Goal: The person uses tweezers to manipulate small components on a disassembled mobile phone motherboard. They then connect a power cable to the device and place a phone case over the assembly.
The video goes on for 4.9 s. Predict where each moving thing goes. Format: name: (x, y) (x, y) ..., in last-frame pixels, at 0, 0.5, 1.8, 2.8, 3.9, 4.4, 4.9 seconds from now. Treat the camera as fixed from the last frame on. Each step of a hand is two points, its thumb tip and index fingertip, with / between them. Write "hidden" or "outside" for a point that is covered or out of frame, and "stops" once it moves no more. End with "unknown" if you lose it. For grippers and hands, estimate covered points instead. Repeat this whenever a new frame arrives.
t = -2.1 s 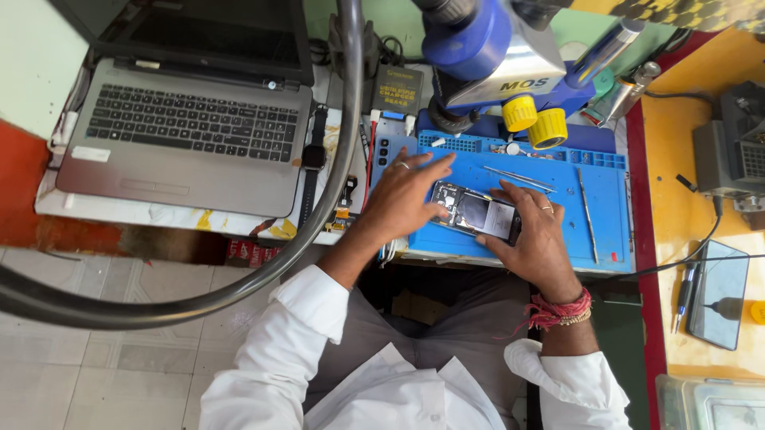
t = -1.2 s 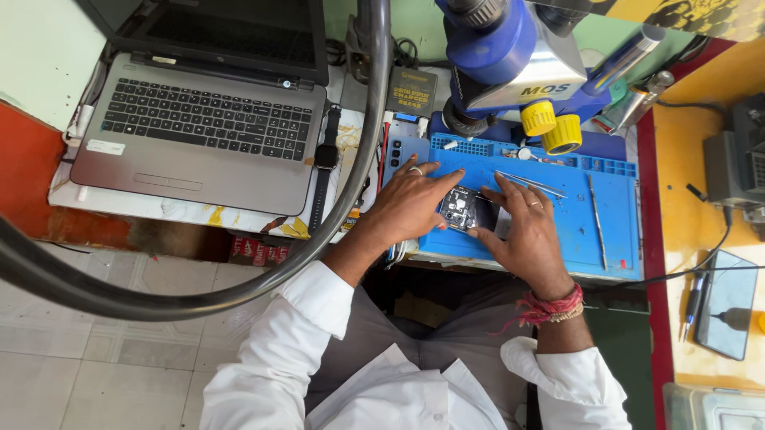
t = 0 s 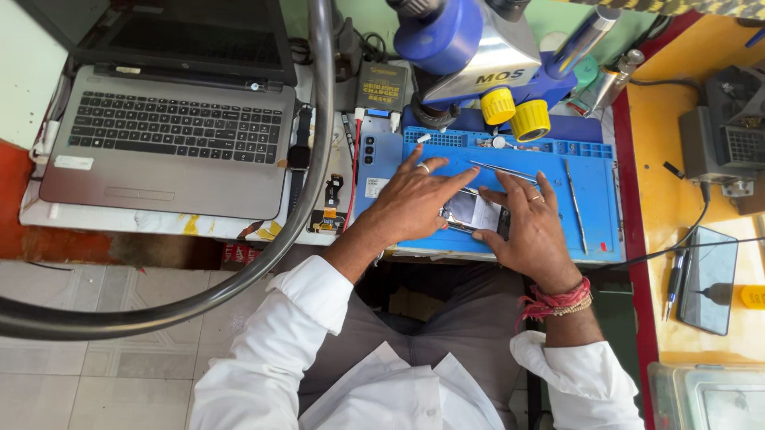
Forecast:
disassembled smartphone: (470, 211) (471, 213) (469, 214) (466, 223) (461, 225) (457, 206) (489, 209)
left hand: (445, 225)/(475, 165) (455, 229)/(479, 168) (434, 202)/(435, 162) (436, 215)/(448, 193) (440, 249)/(414, 212) (443, 222)/(443, 200) (465, 207)/(487, 195)
right hand: (472, 236)/(499, 174) (481, 236)/(511, 174) (486, 240)/(512, 199) (482, 236)/(490, 230) (467, 248)/(472, 244) (427, 276)/(454, 246) (492, 213)/(506, 199)

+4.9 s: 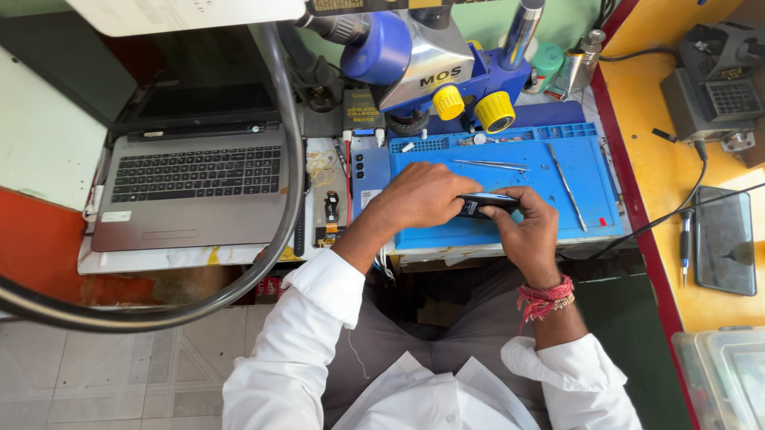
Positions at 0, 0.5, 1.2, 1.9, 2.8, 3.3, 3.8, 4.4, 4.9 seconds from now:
disassembled smartphone: (480, 204) (480, 197) (462, 190) (459, 189) (471, 180) (485, 185) (482, 188) (479, 188) (501, 188)
left hand: (456, 204)/(476, 191) (455, 191)/(452, 149) (458, 191)/(460, 179) (460, 190)/(459, 181) (460, 181)/(460, 160) (477, 181)/(480, 167) (479, 177)/(481, 167) (476, 178)/(482, 170) (488, 192)/(493, 173)
right hand: (485, 209)/(496, 193) (498, 205)/(509, 189) (461, 190)/(468, 180) (457, 191)/(465, 179) (484, 186)/(499, 168) (490, 186)/(502, 172) (483, 185)/(495, 171) (480, 179)/(493, 170) (524, 184)/(541, 174)

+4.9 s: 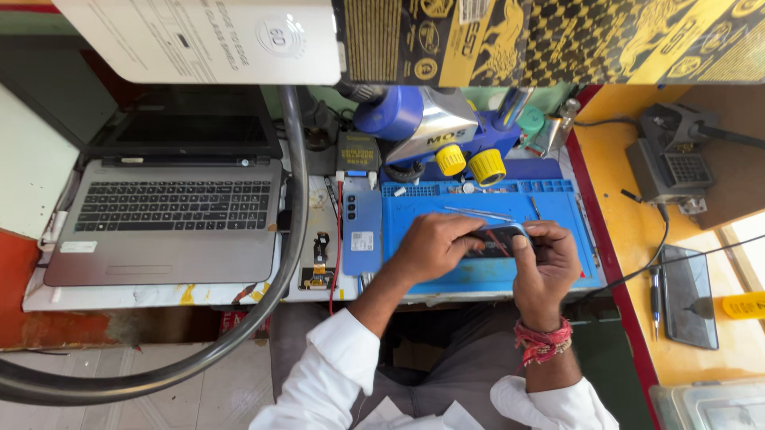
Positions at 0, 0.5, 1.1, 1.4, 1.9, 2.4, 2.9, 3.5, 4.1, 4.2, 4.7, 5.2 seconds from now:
disassembled smartphone: (493, 240) (479, 249) (460, 245) (449, 242) (451, 239) (458, 227) (459, 226) (458, 226) (454, 224) stops
left hand: (480, 243)/(485, 225) (460, 249)/(474, 228) (446, 242)/(454, 201) (447, 246)/(449, 198) (443, 241)/(441, 190) (445, 215)/(445, 200) (441, 208)/(447, 195) (436, 208)/(443, 191) (418, 202)/(438, 195) (416, 202)/(439, 195) (402, 204)/(444, 193) (395, 205)/(438, 191)
right hand: (514, 237)/(529, 228) (489, 253)/(498, 246) (464, 251)/(472, 239) (457, 252)/(458, 242) (466, 246)/(467, 235) (474, 229)/(485, 215) (481, 223)/(484, 213) (482, 220)/(481, 210) (478, 218)/(476, 208) stops

